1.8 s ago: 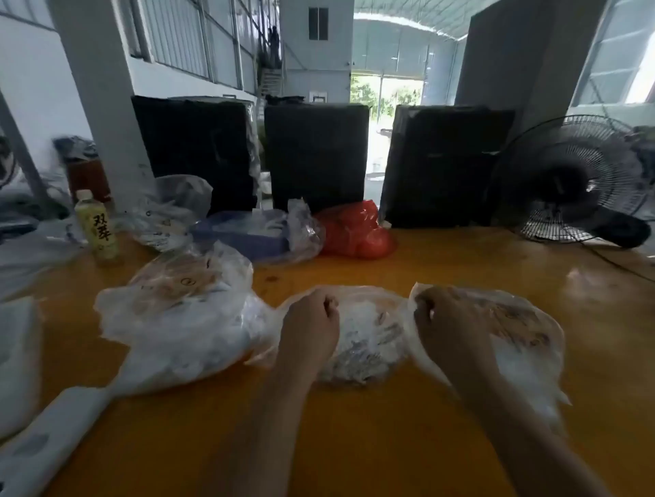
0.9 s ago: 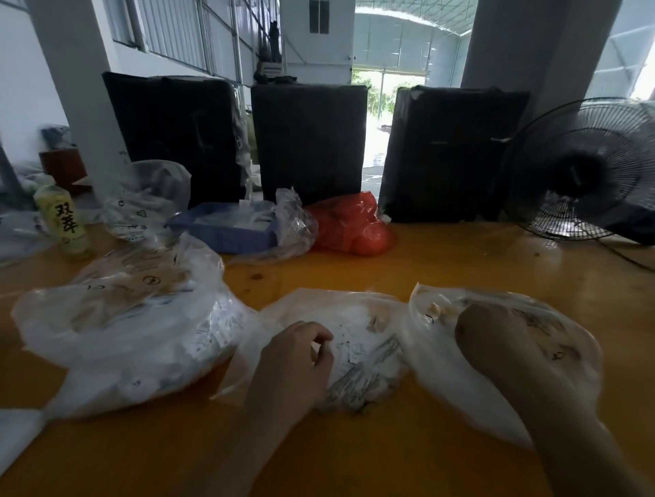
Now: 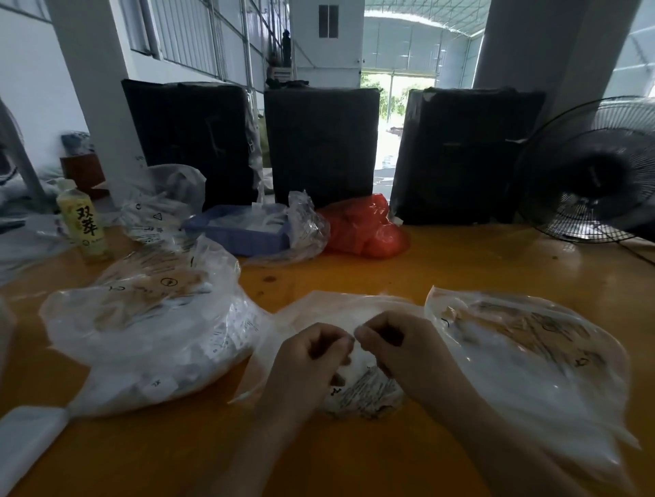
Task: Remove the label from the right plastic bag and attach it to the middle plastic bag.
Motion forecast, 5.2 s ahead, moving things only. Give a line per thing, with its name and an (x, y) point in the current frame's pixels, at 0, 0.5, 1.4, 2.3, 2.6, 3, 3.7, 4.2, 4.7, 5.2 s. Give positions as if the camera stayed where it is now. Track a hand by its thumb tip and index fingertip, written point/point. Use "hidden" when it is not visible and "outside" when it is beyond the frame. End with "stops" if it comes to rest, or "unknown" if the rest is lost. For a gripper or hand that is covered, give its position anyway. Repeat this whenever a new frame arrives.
small white printed label: hidden hidden (395, 323) (383, 338) (383, 340) (384, 337) (375, 349) (363, 346) (355, 357) (231, 251)
small clear plastic sleeve: (352, 346) (334, 340) (345, 343) (349, 353) (351, 354) (355, 353) (355, 355) (356, 353) (354, 360) (224, 253)
left hand: (345, 336)/(354, 341) (324, 323)/(327, 322) (335, 331)/(340, 326) (349, 338)/(348, 330) (346, 337)/(347, 329) (357, 343)/(353, 333) (354, 345)/(353, 336) (350, 344)/(349, 336) (354, 339)/(353, 329) (205, 259)/(211, 234)
right hand: (357, 324)/(358, 334) (360, 365)/(376, 361) (391, 325)/(397, 320) (381, 334)/(378, 322) (384, 333)/(376, 321) (388, 330)/(380, 319) (371, 347)/(360, 331) (381, 330)/(380, 329) (363, 343)/(366, 332) (423, 307)/(424, 312)

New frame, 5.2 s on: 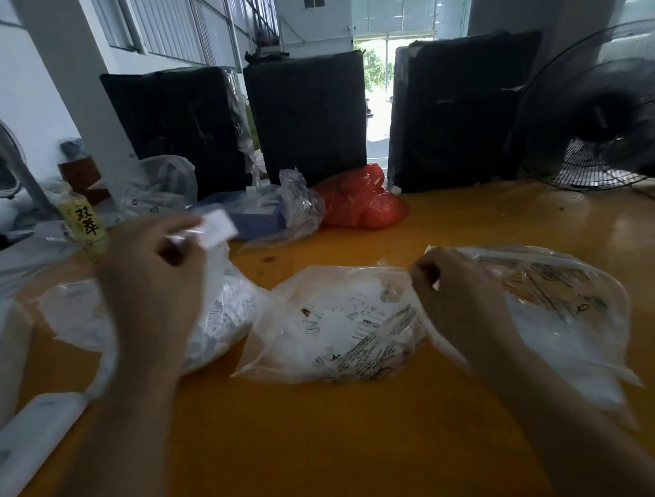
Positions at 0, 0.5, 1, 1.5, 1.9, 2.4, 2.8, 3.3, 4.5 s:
small white printed label: hidden hidden hidden hidden hidden (375, 312) (382, 292) (378, 290) (370, 297)
small clear plastic sleeve: hidden hidden (391, 282) (343, 316) (334, 319) (339, 322) (338, 323) (338, 324) (350, 329)
left hand: (187, 240)/(188, 214) (155, 292)/(168, 277) (372, 300)/(362, 285) (337, 303)/(340, 310) (330, 302)/(333, 301) (327, 306)/(334, 305) (329, 307)/(335, 303) (331, 312)/(337, 304) (343, 318)/(348, 309)
right hand: (411, 266)/(413, 272) (513, 294)/(505, 311) (396, 272)/(399, 259) (352, 300)/(362, 312) (369, 320)/(373, 312) (366, 311)/(369, 310) (377, 301)/(377, 283) (377, 294)/(380, 291) (379, 294)/(367, 283)

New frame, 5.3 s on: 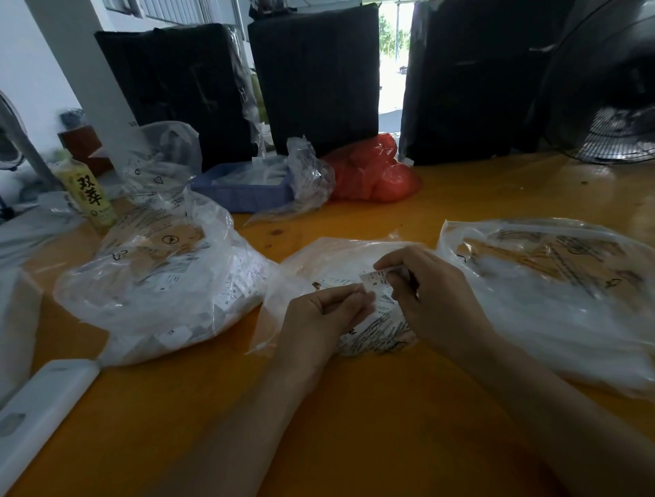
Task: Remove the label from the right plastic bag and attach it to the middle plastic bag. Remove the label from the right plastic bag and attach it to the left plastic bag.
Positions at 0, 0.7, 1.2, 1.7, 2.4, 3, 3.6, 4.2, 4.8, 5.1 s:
small white printed label: (381, 279) (375, 286) (373, 290) (358, 303) (152, 226) hidden hidden hidden hidden hidden
small clear plastic sleeve: (364, 303) (362, 299) (365, 297) (356, 306) (148, 228) hidden hidden hidden hidden hidden
left hand: (363, 295)/(363, 285) (353, 289)/(356, 289) (357, 287)/(357, 284) (354, 284)/(355, 278) (151, 231)/(142, 196) (169, 254)/(183, 245) (356, 291)/(375, 288) (350, 336)/(391, 343) (351, 281)/(375, 295) (350, 287)/(365, 289)
right hand: (392, 273)/(379, 264) (389, 278)/(375, 268) (384, 285)/(373, 270) (366, 288)/(358, 281) (507, 283)/(517, 286) (521, 269)/(520, 286) (509, 241)/(504, 262) (483, 262)/(486, 261) (367, 299)/(359, 288) (379, 263)/(386, 238)

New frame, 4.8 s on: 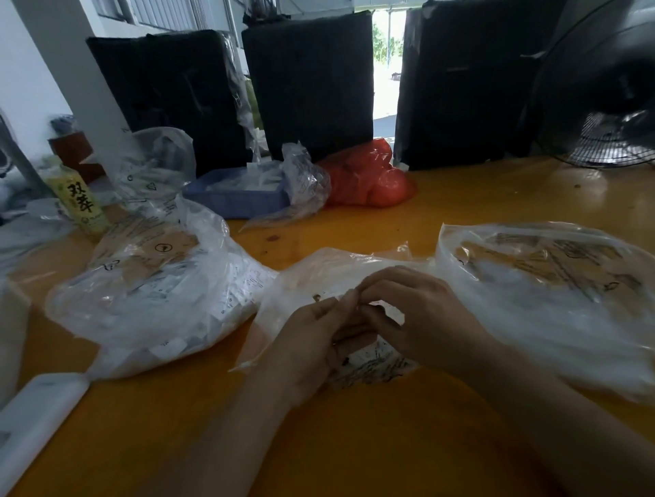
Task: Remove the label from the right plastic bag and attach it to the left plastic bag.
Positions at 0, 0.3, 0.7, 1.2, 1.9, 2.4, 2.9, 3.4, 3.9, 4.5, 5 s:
small white printed label: hidden hidden hidden hidden (399, 279) (384, 279) (377, 278) (371, 283) (364, 293) (342, 320) (226, 238)
small clear plastic sleeve: (360, 310) (361, 315) (359, 306) (352, 312) (349, 313) (347, 315) (346, 318) (343, 316) (343, 314) (339, 324) (221, 242)
left hand: (350, 289)/(374, 302) (350, 294)/(364, 297) (360, 292)/(362, 289) (350, 300)/(351, 294) (349, 299)/(347, 293) (345, 298)/(350, 292) (346, 296)/(355, 289) (344, 294)/(351, 288) (336, 289)/(344, 290) (345, 293)/(351, 290) (224, 236)/(223, 208)
right hand: (366, 307)/(358, 296) (379, 269)/(385, 244) (371, 293)/(376, 293) (383, 309)/(386, 305) (393, 270)/(396, 280) (398, 268)/(400, 264) (390, 271)/(397, 269) (384, 276)/(391, 274) (379, 286)/(386, 281) (356, 298)/(349, 295) (455, 240)/(457, 252)

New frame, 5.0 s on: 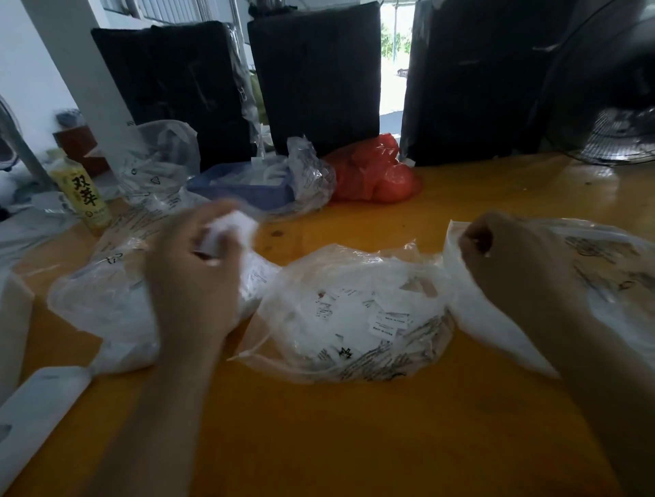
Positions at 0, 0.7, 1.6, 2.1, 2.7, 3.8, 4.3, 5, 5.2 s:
small white printed label: hidden hidden hidden hidden hidden (404, 268) (408, 269) (393, 314) (398, 303)
small clear plastic sleeve: hidden hidden (365, 308) (362, 309) (354, 309) (350, 308) (355, 310) (344, 301) (353, 299)
left hand: (228, 229)/(228, 200) (156, 235)/(160, 227) (365, 296)/(367, 299) (359, 300)/(355, 299) (349, 302)/(354, 293) (347, 298)/(349, 291) (355, 300)/(350, 292) (346, 284)/(347, 281) (342, 290)/(344, 283)
right hand: (465, 236)/(467, 248) (509, 236)/(516, 268) (392, 256)/(367, 260) (388, 271)/(386, 269) (389, 293)/(389, 297) (399, 262)/(397, 265) (402, 266)/(396, 250) (355, 307)/(360, 318) (368, 295)/(367, 299)

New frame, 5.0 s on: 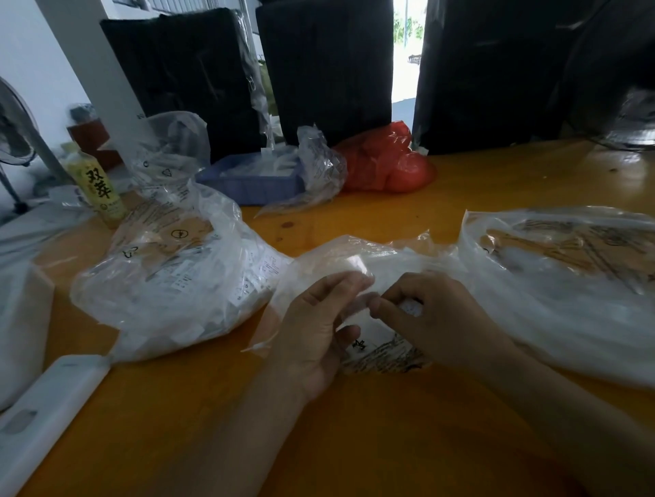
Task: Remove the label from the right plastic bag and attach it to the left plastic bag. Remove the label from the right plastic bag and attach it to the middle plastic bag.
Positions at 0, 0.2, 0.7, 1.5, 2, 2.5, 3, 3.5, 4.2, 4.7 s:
small white printed label: (408, 305) (413, 295) (406, 255) (395, 268) (391, 293) (384, 292) (361, 313) (330, 234) hidden hidden
small clear plastic sleeve: (357, 292) (367, 291) (374, 299) (378, 302) (382, 305) (376, 303) (359, 316) (325, 237) hidden hidden
left hand: (360, 275)/(361, 272) (356, 281)/(358, 274) (370, 285)/(375, 280) (382, 298)/(379, 285) (377, 298)/(378, 289) (371, 282)/(372, 278) (363, 279)/(371, 276) (309, 249)/(296, 216) (184, 255)/(197, 236) (318, 254)/(337, 256)
right hand: (369, 298)/(374, 309) (382, 286)/(381, 290) (417, 251)/(411, 245) (407, 264)/(399, 255) (403, 280)/(384, 268) (402, 263)/(396, 264) (379, 286)/(374, 283) (441, 231)/(436, 229) (529, 274)/(531, 288) (445, 238)/(446, 239)

